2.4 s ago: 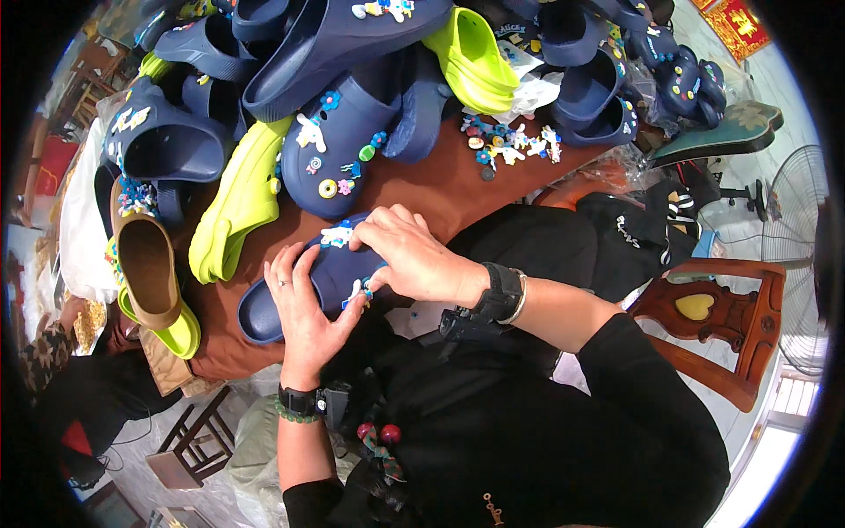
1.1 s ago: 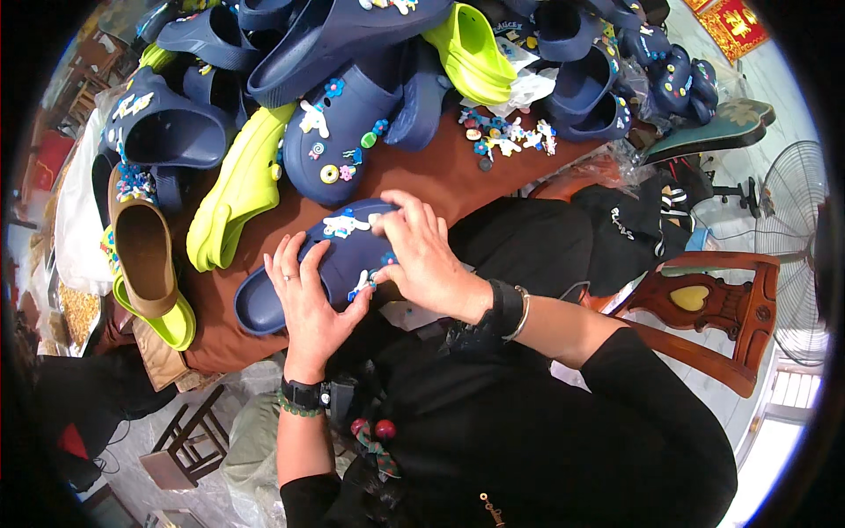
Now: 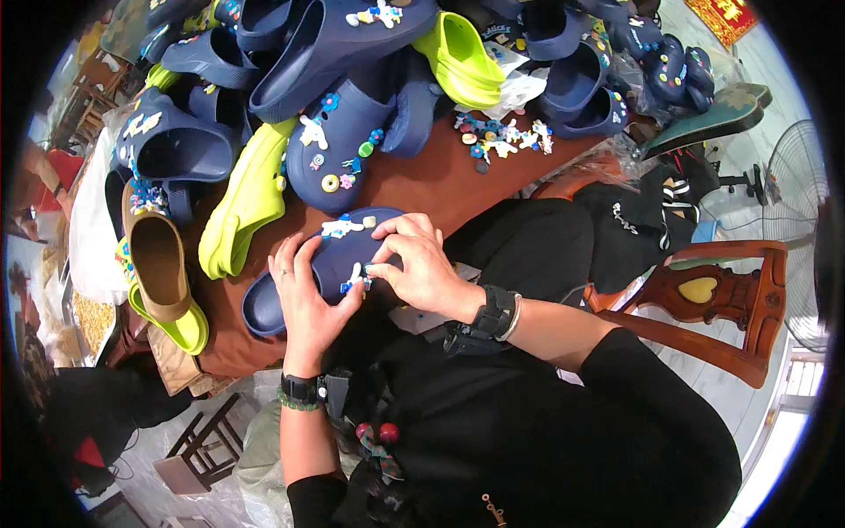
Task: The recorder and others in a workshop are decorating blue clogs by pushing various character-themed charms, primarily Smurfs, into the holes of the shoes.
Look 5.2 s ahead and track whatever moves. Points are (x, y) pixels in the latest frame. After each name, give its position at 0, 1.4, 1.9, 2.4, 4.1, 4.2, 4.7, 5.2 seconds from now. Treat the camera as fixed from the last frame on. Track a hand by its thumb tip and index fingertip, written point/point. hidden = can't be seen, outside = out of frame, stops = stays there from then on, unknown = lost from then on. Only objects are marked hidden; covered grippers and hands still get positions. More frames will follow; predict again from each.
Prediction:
navy clog with Smurf and flower charms: (333, 268) (330, 271) (338, 272) (343, 269) (336, 282) stops
left hand: (355, 286)/(317, 241) (343, 297)/(288, 260) (321, 302)/(275, 290) (314, 275)/(303, 255) (318, 286)/(309, 259) (319, 286)/(309, 259) (327, 287)/(313, 259) (328, 281)/(306, 252)
right hand: (376, 272)/(382, 267) (399, 286)/(389, 241) (402, 289)/(389, 244) (400, 274)/(396, 235) (330, 268)/(327, 262) (330, 270)/(329, 263) (339, 276)/(343, 265) (332, 274)/(303, 240)

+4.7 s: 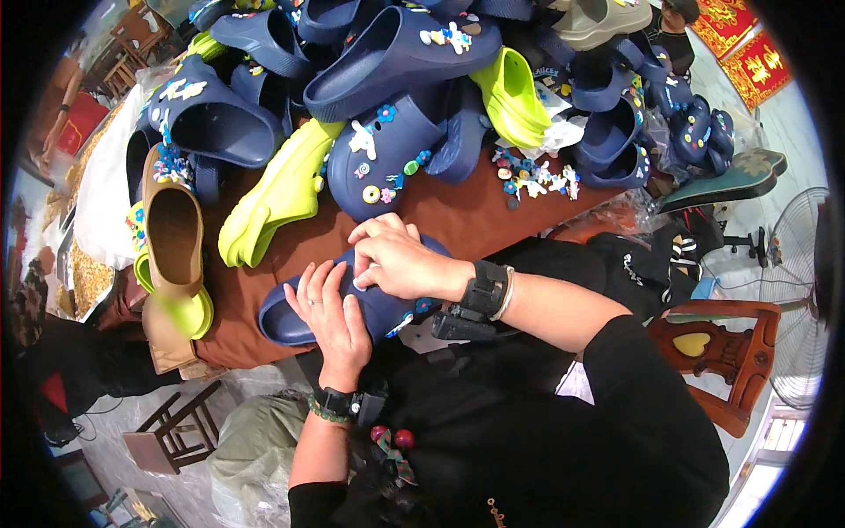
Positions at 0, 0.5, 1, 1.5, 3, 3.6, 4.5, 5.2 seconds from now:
navy clog with Smurf and flower charms: (359, 296) (359, 293) (357, 316) (359, 327) (326, 285) (347, 306) (347, 307) (341, 298)
small pale shoe charm: hidden hidden hidden hidden hidden (486, 166) (363, 304) (347, 304)
left hand: (351, 296)/(340, 266) (354, 290)/(334, 257) (347, 304)/(334, 300) (321, 280)/(311, 278) (322, 272)/(317, 276) (333, 288)/(329, 320) (337, 284)/(341, 308) (350, 292)/(358, 292)
right hand: (361, 287)/(368, 276) (353, 283)/(330, 244) (381, 309)/(355, 280) (398, 348)/(357, 288) (512, 170)/(513, 164) (486, 169)/(488, 163) (370, 309)/(368, 298) (366, 312)/(354, 272)

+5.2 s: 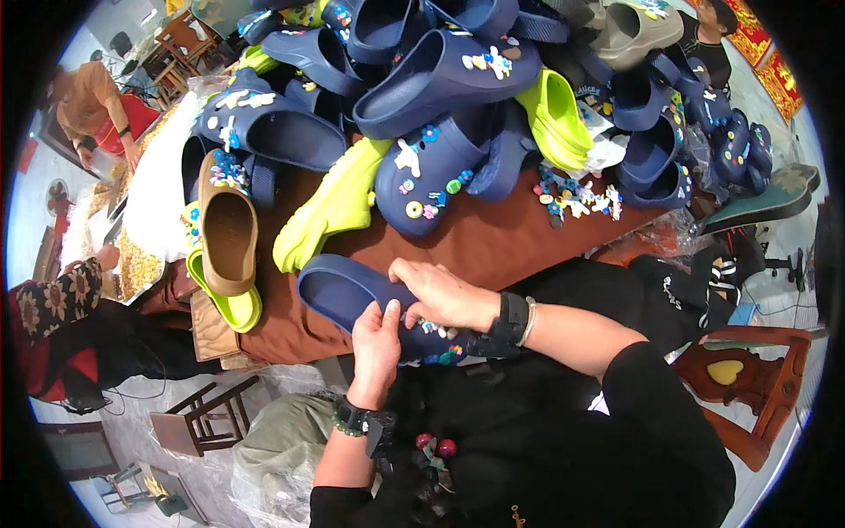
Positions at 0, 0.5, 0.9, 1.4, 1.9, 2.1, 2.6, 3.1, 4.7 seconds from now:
navy clog with Smurf and flower charms: (385, 306) (386, 312) (407, 286) outside outside outside stops
navy clog with white Smurf charms: (268, 124) (268, 124) (268, 124) (268, 124) (268, 124) (268, 124) (268, 124) (265, 134) (295, 104)
small pale shoe charm: (391, 311) (379, 310) (390, 276) hidden hidden hidden hidden hidden hidden
left hand: (395, 301)/(402, 302) (359, 293)/(373, 288) (327, 294)/(356, 287) (306, 305)/(322, 297) (292, 281)/(306, 283) (289, 249)/(302, 244) (304, 170)/(284, 168) (305, 168)/(289, 169) (241, 154)/(248, 155)
right hand: (409, 321)/(399, 282) (450, 344)/(426, 265) (481, 293)/(463, 226) outside outside outside (465, 265)/(461, 242) (457, 289)/(447, 276) (441, 299)/(432, 289)

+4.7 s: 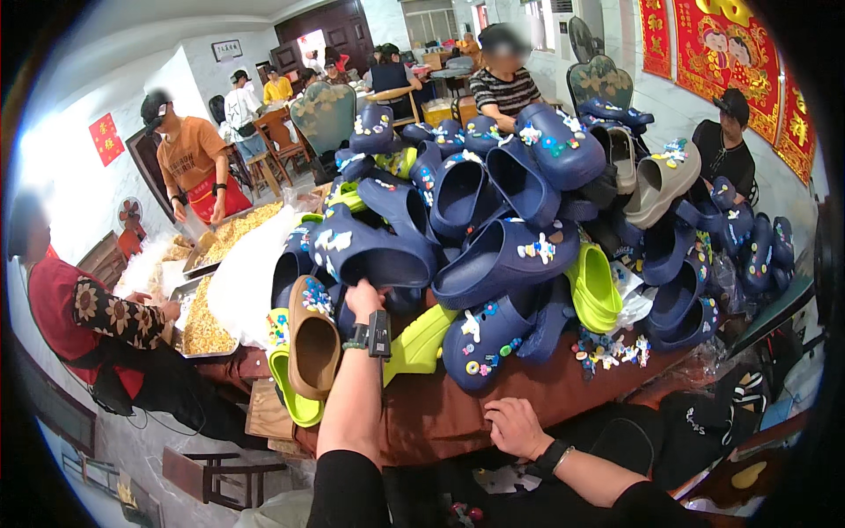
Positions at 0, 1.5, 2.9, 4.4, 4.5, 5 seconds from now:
navy clog with Alice lettering charm: (346, 306) (334, 282) (440, 444) (427, 433) (430, 432) (443, 430)
navy clog with white Smurf charms: (370, 253) (423, 243) stops
left hand: (317, 283)/(322, 286) (330, 295)/(325, 293) (394, 453)/(404, 431) (434, 428)/(437, 420) (432, 428)/(434, 421) (432, 418)/(434, 415)
right hand: (474, 436)/(468, 428) (486, 429)/(480, 418) (496, 420)/(499, 401) (454, 438)/(453, 423) (457, 438)/(455, 423) (578, 352)/(577, 349)

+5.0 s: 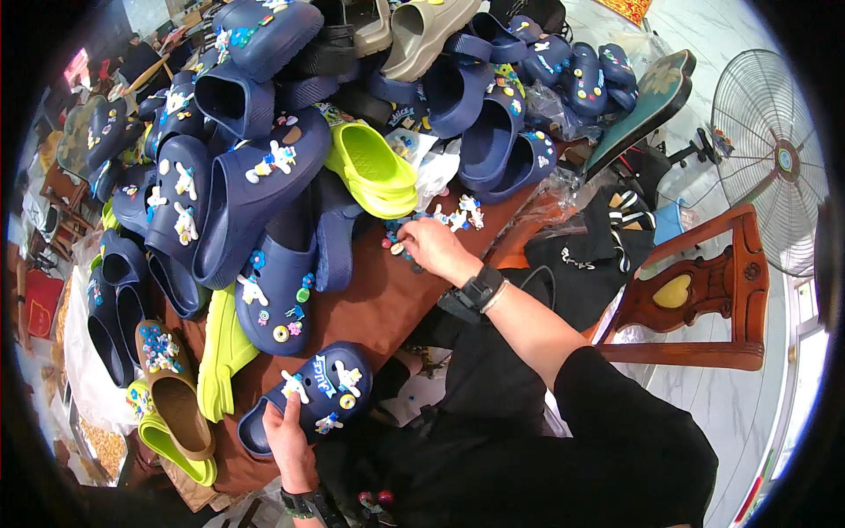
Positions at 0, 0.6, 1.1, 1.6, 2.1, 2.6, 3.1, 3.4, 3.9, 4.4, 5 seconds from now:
navy clog with Alice lettering charm: (309, 399) (309, 397) (307, 396) (296, 415) (299, 410) (295, 410) (296, 408) (298, 411) (302, 412) (299, 412) (305, 395)
small pink shoe charm: hidden (400, 238) (373, 288) (316, 390) (315, 388) hidden hidden hidden hidden hidden hidden
right hand: (405, 243)/(403, 239) (396, 232)/(400, 237) (376, 290)/(379, 285) (319, 383)/(317, 380) (321, 385)/(319, 377) (316, 390)/(309, 383) (310, 398)/(314, 393) (303, 398)/(305, 393) (316, 393)/(307, 381) (310, 385)/(306, 374) (376, 327)/(369, 312)

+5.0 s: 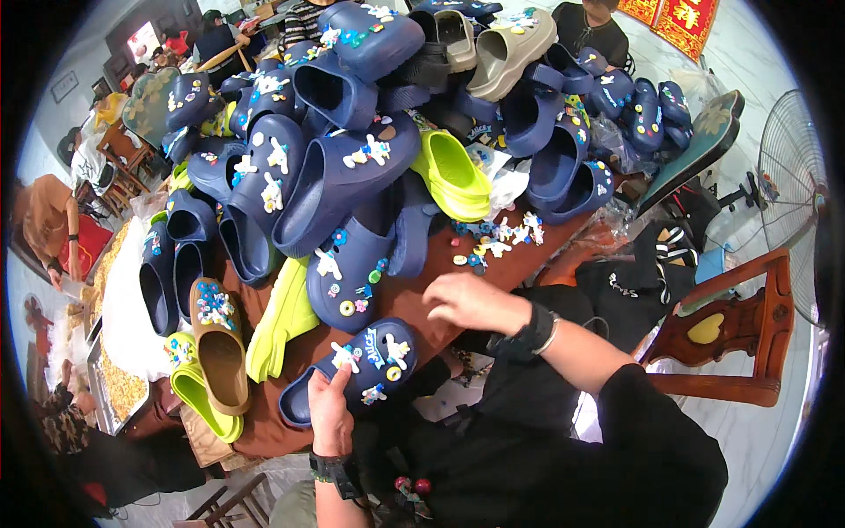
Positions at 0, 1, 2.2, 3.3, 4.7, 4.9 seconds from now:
small red shoe charm: (456, 242) (451, 243) (384, 336) (383, 335) (387, 333) hidden
right hand: (432, 317)/(428, 303) (449, 246)/(452, 240) (400, 349)/(391, 337) (405, 354)/(397, 347) (397, 341)/(396, 332) (393, 341)/(394, 334)

